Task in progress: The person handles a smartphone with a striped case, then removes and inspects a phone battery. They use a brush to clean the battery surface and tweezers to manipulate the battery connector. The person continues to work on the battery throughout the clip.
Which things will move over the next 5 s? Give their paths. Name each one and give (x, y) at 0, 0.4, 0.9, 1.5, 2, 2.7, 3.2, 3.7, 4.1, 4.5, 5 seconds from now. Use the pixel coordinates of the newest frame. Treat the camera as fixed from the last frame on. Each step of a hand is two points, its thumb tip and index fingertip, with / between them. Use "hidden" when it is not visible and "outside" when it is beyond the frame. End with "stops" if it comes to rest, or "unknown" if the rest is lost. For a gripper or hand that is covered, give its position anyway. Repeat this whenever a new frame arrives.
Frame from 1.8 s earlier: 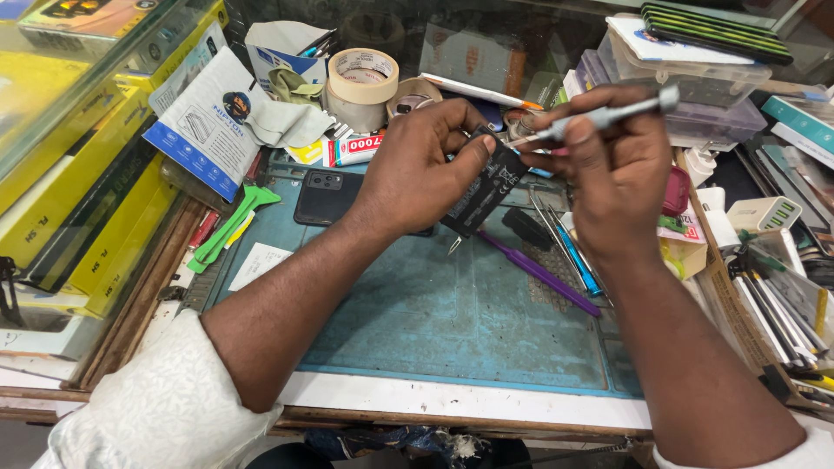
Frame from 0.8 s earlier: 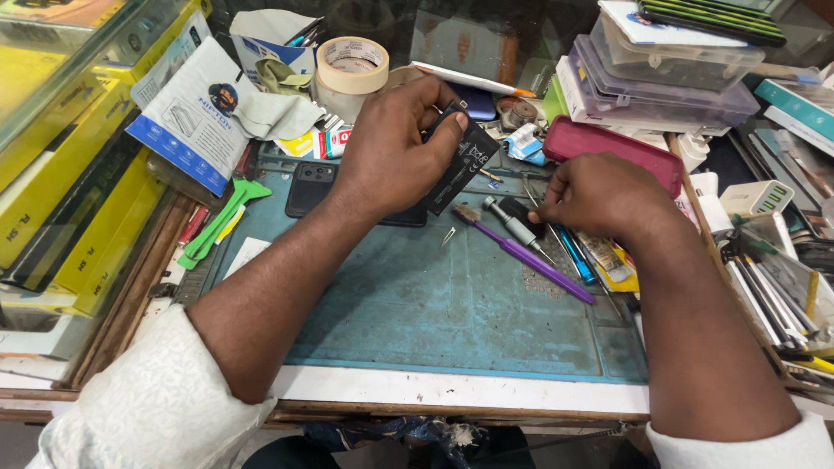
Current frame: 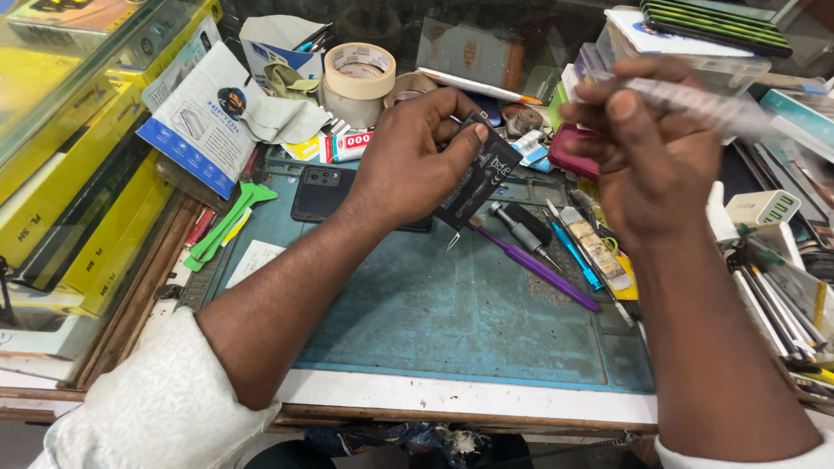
black phone battery: (476, 177) (481, 190) (478, 195) stops
perforated metal tweezers: (684, 103) (607, 145) (593, 149) (593, 153) (596, 157) (596, 157) (595, 157) stops
left hand: (481, 131)/(472, 133) (493, 144)/(492, 138) (497, 154)/(489, 146) (494, 158)/(488, 146) stops
right hand: (620, 99)/(621, 71) (551, 125)/(539, 112) (539, 136)/(531, 126) (534, 139)/(528, 129) (529, 143)/(523, 131) (529, 142)/(524, 129) (528, 143)/(521, 131) stops

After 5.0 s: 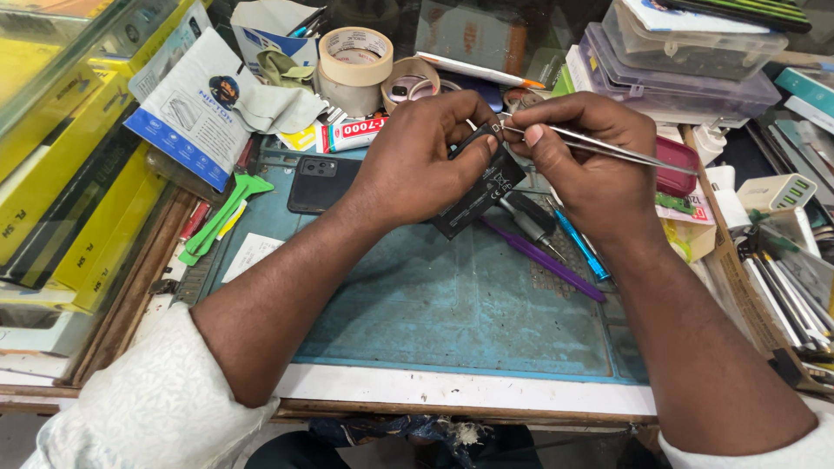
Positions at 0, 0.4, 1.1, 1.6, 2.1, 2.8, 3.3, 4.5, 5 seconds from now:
black phone battery: (476, 184) (477, 184) (477, 186) (408, 279) (390, 283) stops
perforated metal tweezers: (599, 147) (603, 149) (601, 150) (598, 147) (547, 171) (510, 210) (509, 207) (502, 214) (503, 218)
left hand: (491, 146)/(485, 135) (493, 145)/(488, 136) (495, 147)/(488, 136) (444, 279)/(449, 256) (415, 266)/(404, 238) (412, 269)/(411, 249) (415, 269)/(426, 254) (409, 270)/(406, 249) (410, 271)/(409, 250)
right hand: (527, 131)/(520, 116) (528, 131)/(520, 117) (527, 132)/(520, 120) (528, 134)/(521, 122) (488, 215)/(480, 197) (466, 243)/(464, 236) (469, 247)/(464, 242) (458, 250)/(458, 244) (456, 255)/(456, 248)

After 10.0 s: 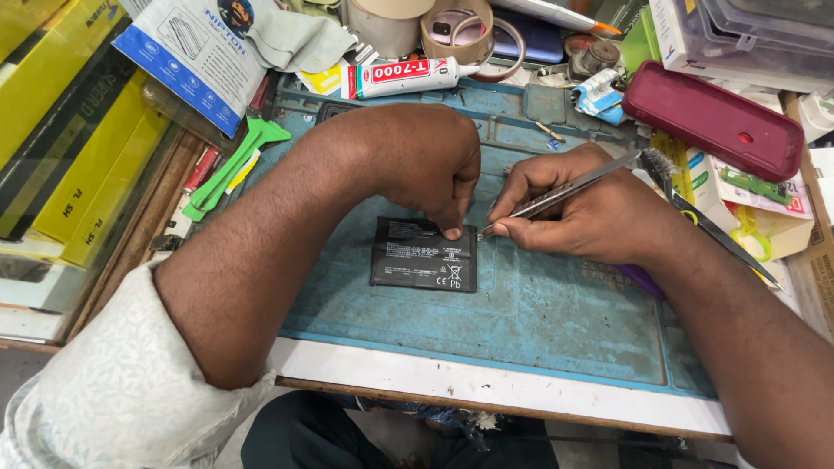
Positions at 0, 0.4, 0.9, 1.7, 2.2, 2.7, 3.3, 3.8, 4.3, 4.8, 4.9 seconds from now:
left hand: (448, 241)/(445, 218) (448, 242)/(446, 217) (446, 241)/(445, 218) (447, 242)/(445, 219) (447, 242)/(446, 218) (447, 242)/(444, 219) (444, 241)/(442, 220) (429, 235)/(422, 215) stops

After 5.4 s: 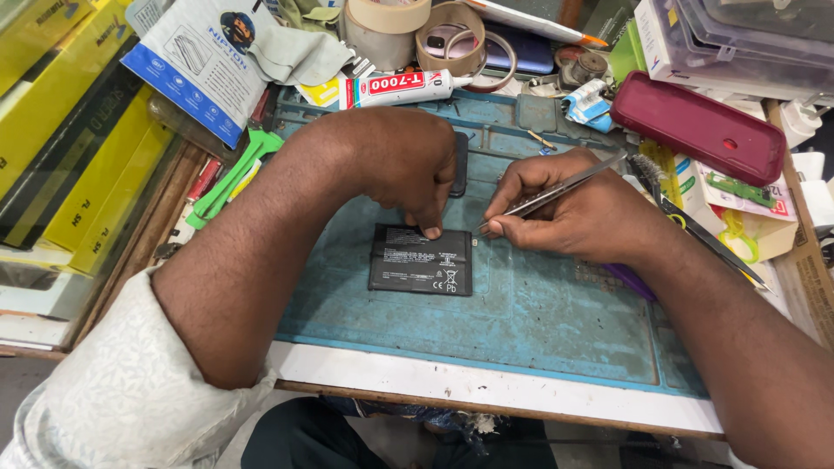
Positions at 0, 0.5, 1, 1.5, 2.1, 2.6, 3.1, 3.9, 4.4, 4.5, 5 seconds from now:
perforated metal tweezers: (553, 193) (560, 209) (560, 203) (551, 184) (546, 186) stops
right hand: (493, 229)/(495, 224) (496, 229)/(493, 209) (507, 229)/(504, 202) (504, 221)/(496, 213) (498, 224)/(498, 219) stops

